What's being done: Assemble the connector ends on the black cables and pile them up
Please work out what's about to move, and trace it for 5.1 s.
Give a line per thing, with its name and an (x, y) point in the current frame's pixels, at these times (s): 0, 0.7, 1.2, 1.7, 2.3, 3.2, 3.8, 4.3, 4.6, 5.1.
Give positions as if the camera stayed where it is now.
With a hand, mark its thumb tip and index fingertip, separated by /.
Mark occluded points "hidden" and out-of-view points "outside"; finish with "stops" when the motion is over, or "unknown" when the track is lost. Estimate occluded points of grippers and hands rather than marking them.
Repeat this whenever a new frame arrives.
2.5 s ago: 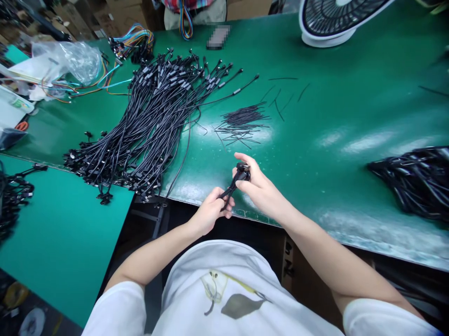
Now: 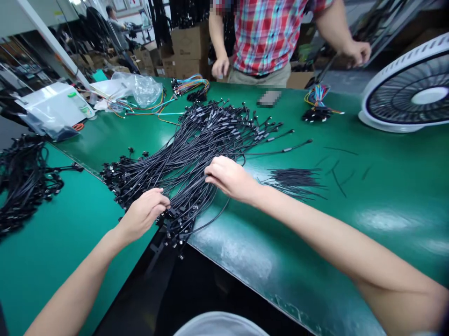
black cable with connectors: (188, 189) (229, 245) (227, 241) (221, 242) (214, 224) (272, 257) (279, 298) (282, 302) (298, 298) (309, 289)
left hand: (163, 207)/(167, 212) (194, 248)/(200, 237) (186, 252)/(196, 265) (175, 255)/(186, 259) (178, 238)/(189, 228) (269, 277)/(270, 290) (274, 292)/(260, 308) (273, 288)/(284, 314) (301, 301)/(296, 316) (328, 310)/(302, 309)
right hand: (209, 177)/(206, 179) (281, 241)/(274, 245) (337, 254)/(318, 238) (360, 258)/(342, 246) (337, 296)/(344, 300) (292, 260)/(281, 265) (300, 266)/(277, 262) (293, 255)/(273, 256) (298, 247)/(284, 253) (314, 240)/(294, 243)

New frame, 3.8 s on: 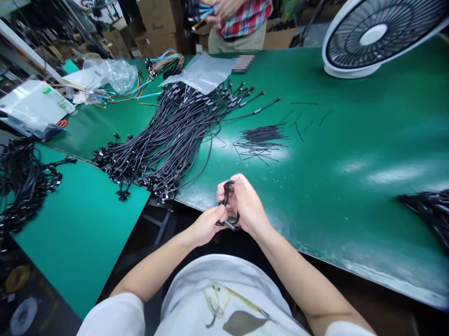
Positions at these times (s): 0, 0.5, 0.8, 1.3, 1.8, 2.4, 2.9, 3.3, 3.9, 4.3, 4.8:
black cable with connectors: (229, 205) (232, 208) (242, 204) (251, 198) (254, 198) (255, 201) (247, 185) (255, 191) (240, 182) (250, 184) (238, 193)
black twist tie: (300, 132) (300, 132) (300, 132) (300, 132) (300, 132) (300, 132) (300, 132) (300, 132) (294, 135) (248, 196) (240, 192)
left hand: (226, 203)/(222, 219) (226, 202)/(239, 220) (242, 204)/(247, 220) (261, 206)/(252, 216) (259, 197)/(256, 212) (260, 198)/(258, 210) (254, 191)/(247, 203) (256, 193)/(254, 206) (241, 180)/(244, 188) (250, 183)/(252, 184) (237, 197)/(240, 200)
right hand: (236, 178)/(229, 185) (233, 173)/(227, 182) (237, 168)/(235, 180) (249, 162)/(244, 173) (250, 157)/(246, 169) (260, 159)/(253, 174) (251, 176)/(243, 174) (249, 174)/(243, 187) (302, 132)/(316, 132) (260, 189)/(255, 189) (234, 207)/(230, 202)

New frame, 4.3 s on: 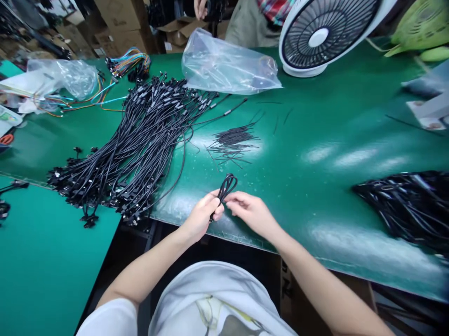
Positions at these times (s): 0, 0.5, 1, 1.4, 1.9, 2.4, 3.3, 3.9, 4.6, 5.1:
black cable with connectors: (223, 194) (210, 207) (215, 210) (199, 196) (199, 217) (212, 225) (217, 197) (223, 207) (348, 187) hidden
black twist tie: (225, 203) (217, 200) (208, 198) (201, 197) (210, 208) hidden hidden hidden hidden hidden
left hand: (221, 196)/(225, 194) (210, 211)/(215, 212) (212, 216)/(214, 205) (197, 200)/(204, 200) (205, 213)/(214, 223) (211, 232)/(224, 235) (219, 199)/(215, 182) (237, 208)/(235, 205) (181, 197)/(176, 182) (169, 197)/(173, 188)
right hand: (233, 198)/(229, 198) (207, 225)/(204, 218) (211, 227)/(210, 221) (203, 201)/(204, 207) (210, 219)/(210, 226) (211, 211)/(221, 221) (221, 208)/(218, 201) (219, 215)/(210, 202) (345, 190)/(349, 196) unknown

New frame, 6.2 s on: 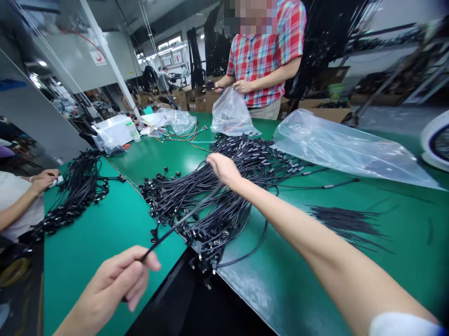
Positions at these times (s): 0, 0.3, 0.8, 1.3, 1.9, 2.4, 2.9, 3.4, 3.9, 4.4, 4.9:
black cable with connectors: (189, 215) (211, 180) (284, 328) (245, 275) outside (310, 326) (310, 334) (311, 335) (324, 323) outside outside
left hand: (143, 253)/(153, 261) (116, 237)/(117, 249) outside (218, 280)/(232, 297) outside (291, 301)/outside (301, 322)/outside (305, 317)/outside (336, 330)/(333, 325) outside outside
right hand: (210, 158)/(208, 160) (305, 119)/(292, 124) outside outside/(411, 319) outside (326, 298)/(314, 310) (339, 306)/(319, 316) (306, 292)/(297, 292) (324, 282)/(319, 290) (402, 304)/(365, 323) (397, 334)/outside

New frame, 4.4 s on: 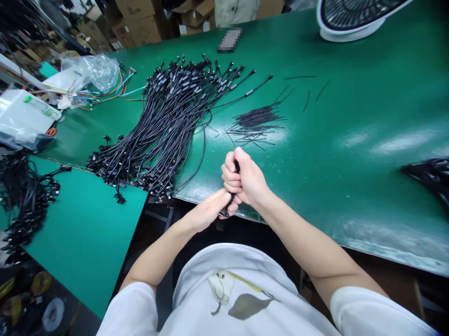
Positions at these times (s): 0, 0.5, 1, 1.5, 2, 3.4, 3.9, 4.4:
black cable with connectors: (232, 189) (230, 195) (226, 195) (227, 196) (222, 179) (228, 192) (222, 176) (220, 169)
black twist tie: (322, 91) (322, 91) (322, 91) (322, 91) (327, 81) hidden hidden hidden
left hand: (234, 190)/(238, 202) (228, 188)/(231, 200) (227, 197)/(224, 205) (229, 193)/(227, 205) (219, 176)/(219, 190) (229, 193)/(220, 198) unknown
right hand: (236, 146)/(232, 169) (241, 165)/(237, 176) (235, 196)/(234, 202) (234, 197)/(236, 200) (319, 70)/(321, 65) (221, 198)/(232, 199) (213, 186)/(218, 186) (225, 179)/(227, 185)

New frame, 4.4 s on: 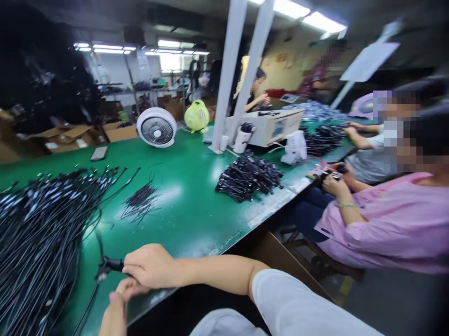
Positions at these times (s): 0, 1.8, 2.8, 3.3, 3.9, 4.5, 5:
black cable with connectors: (116, 266) (150, 270) (250, 160) hidden hidden hidden hidden
black cable with connectors: hidden hidden hidden hidden outside outside (98, 272)
right hand: (124, 272)/(131, 277) (151, 251)/(156, 252) (243, 164)/(249, 162) unknown

